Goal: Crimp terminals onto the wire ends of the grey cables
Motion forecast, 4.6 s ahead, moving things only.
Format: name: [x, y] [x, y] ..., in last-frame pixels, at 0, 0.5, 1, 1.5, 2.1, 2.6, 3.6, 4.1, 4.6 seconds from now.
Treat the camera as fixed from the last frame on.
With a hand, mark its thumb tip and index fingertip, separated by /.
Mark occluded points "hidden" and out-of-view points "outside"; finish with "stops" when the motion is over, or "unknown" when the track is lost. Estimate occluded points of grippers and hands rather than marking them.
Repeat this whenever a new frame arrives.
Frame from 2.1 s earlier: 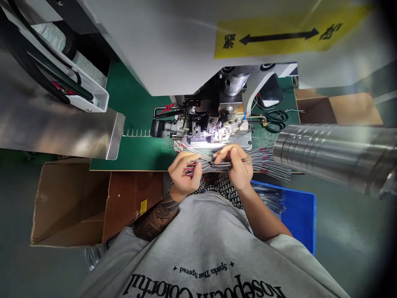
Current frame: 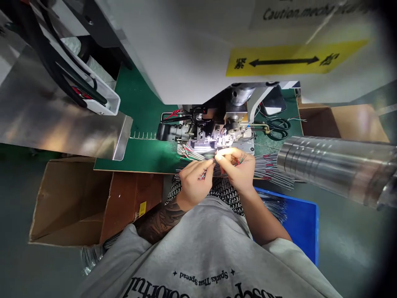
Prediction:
left hand: [212, 165]/[215, 163] [211, 163]/[213, 160] [217, 159]/[218, 159] [218, 164]/[219, 172] [218, 159]/[218, 161] [218, 159]/[222, 158] stops
right hand: [216, 155]/[217, 156] [219, 154]/[220, 161] [221, 154]/[223, 159] [216, 156]/[222, 161] [219, 154]/[223, 161] [221, 148]/[226, 161] [221, 145]/[232, 161] [224, 152]/[225, 169] [225, 152]/[221, 161]

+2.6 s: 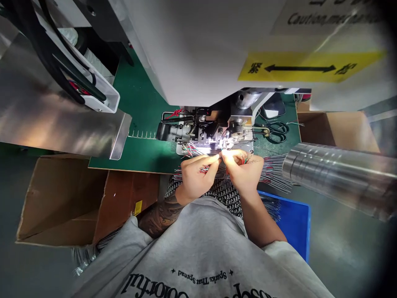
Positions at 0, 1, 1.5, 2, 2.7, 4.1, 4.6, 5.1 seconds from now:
left hand: [218, 161]/[222, 160] [218, 161]/[222, 157] [218, 159]/[221, 158] [220, 158]/[221, 159] [220, 156]/[220, 160] [220, 156]/[219, 162] [220, 153]/[213, 166] [217, 155]/[217, 162]
right hand: [222, 150]/[226, 163] [222, 147]/[232, 163] [224, 154]/[225, 171] [225, 153]/[221, 163] [224, 147]/[228, 162] [224, 149]/[226, 166] [223, 144]/[233, 164] [222, 151]/[223, 166]

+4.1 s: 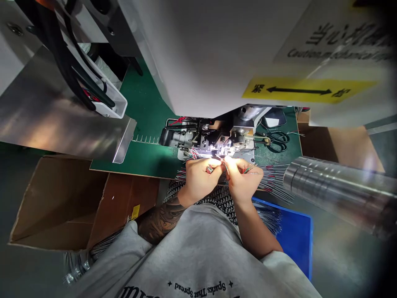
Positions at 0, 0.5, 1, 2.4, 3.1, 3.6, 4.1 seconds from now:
left hand: [221, 163]/[219, 169] [221, 161]/[214, 173] [218, 162]/[218, 169] [221, 162]/[213, 175] [218, 161]/[209, 174] [216, 166]/[217, 168] [217, 166]/[219, 170]
right hand: [225, 157]/[226, 173] [224, 152]/[233, 171] [223, 158]/[224, 174] [223, 161]/[220, 157] [221, 159]/[218, 157] [219, 167]/[218, 162] [220, 167]/[219, 163]

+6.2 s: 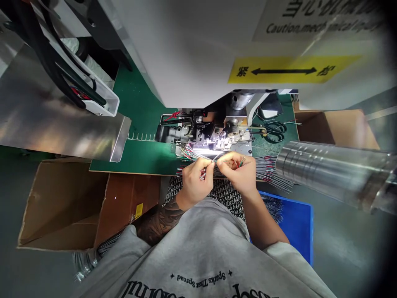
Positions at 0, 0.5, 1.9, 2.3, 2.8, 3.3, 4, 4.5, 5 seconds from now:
bunch of grey cables with coloured wire ends: [213, 162] [212, 160] [215, 160] [215, 160] [217, 158] stops
left hand: [213, 164]/[212, 166] [215, 166]/[214, 177] [218, 162]/[220, 165] [218, 160]/[220, 166] [220, 158]/[222, 160] stops
right hand: [215, 164]/[217, 165] [213, 160]/[216, 162] [218, 157]/[221, 161] [216, 154]/[219, 157] [220, 147]/[224, 156] [220, 147]/[223, 156] [223, 153]/[225, 164] [222, 149]/[225, 160] [221, 148]/[228, 161]

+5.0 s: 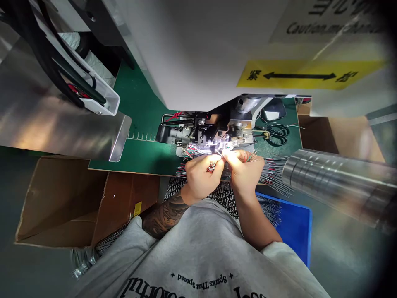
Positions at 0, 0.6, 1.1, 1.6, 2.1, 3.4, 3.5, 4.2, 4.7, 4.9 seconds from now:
left hand: [220, 159]/[221, 162] [219, 158]/[220, 161] [218, 162]/[220, 165] [222, 157]/[215, 168] [221, 156]/[213, 169] [225, 156]/[217, 168] stops
right hand: [223, 151]/[230, 164] [222, 152]/[225, 161] [224, 161]/[220, 164] [223, 151]/[224, 161] [222, 148]/[232, 166] [226, 157]/[220, 152] [226, 155]/[220, 152] [220, 163]/[216, 157] [221, 159]/[219, 157] [221, 159]/[219, 158]

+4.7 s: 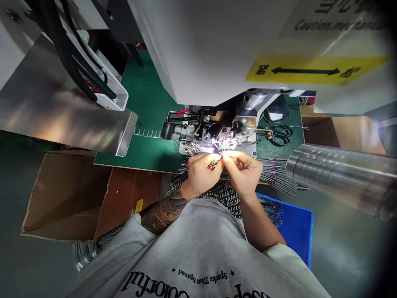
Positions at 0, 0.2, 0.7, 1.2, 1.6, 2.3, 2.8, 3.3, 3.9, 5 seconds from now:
left hand: [223, 158]/[222, 162] [223, 157]/[220, 165] [219, 165]/[218, 164] [213, 170]/[213, 164] [215, 169]/[216, 163] [221, 165]/[221, 168] [221, 162]/[218, 169] [222, 163]/[217, 172] [223, 162]/[217, 172] [222, 158]/[221, 165]
right hand: [224, 157]/[223, 155] [224, 156]/[223, 155] [230, 155]/[232, 162] [233, 161]/[234, 168] [226, 161]/[228, 160] [221, 157]/[222, 157] [224, 157]/[225, 158] [219, 157]/[222, 160] [221, 156]/[222, 154] [226, 147]/[227, 160]

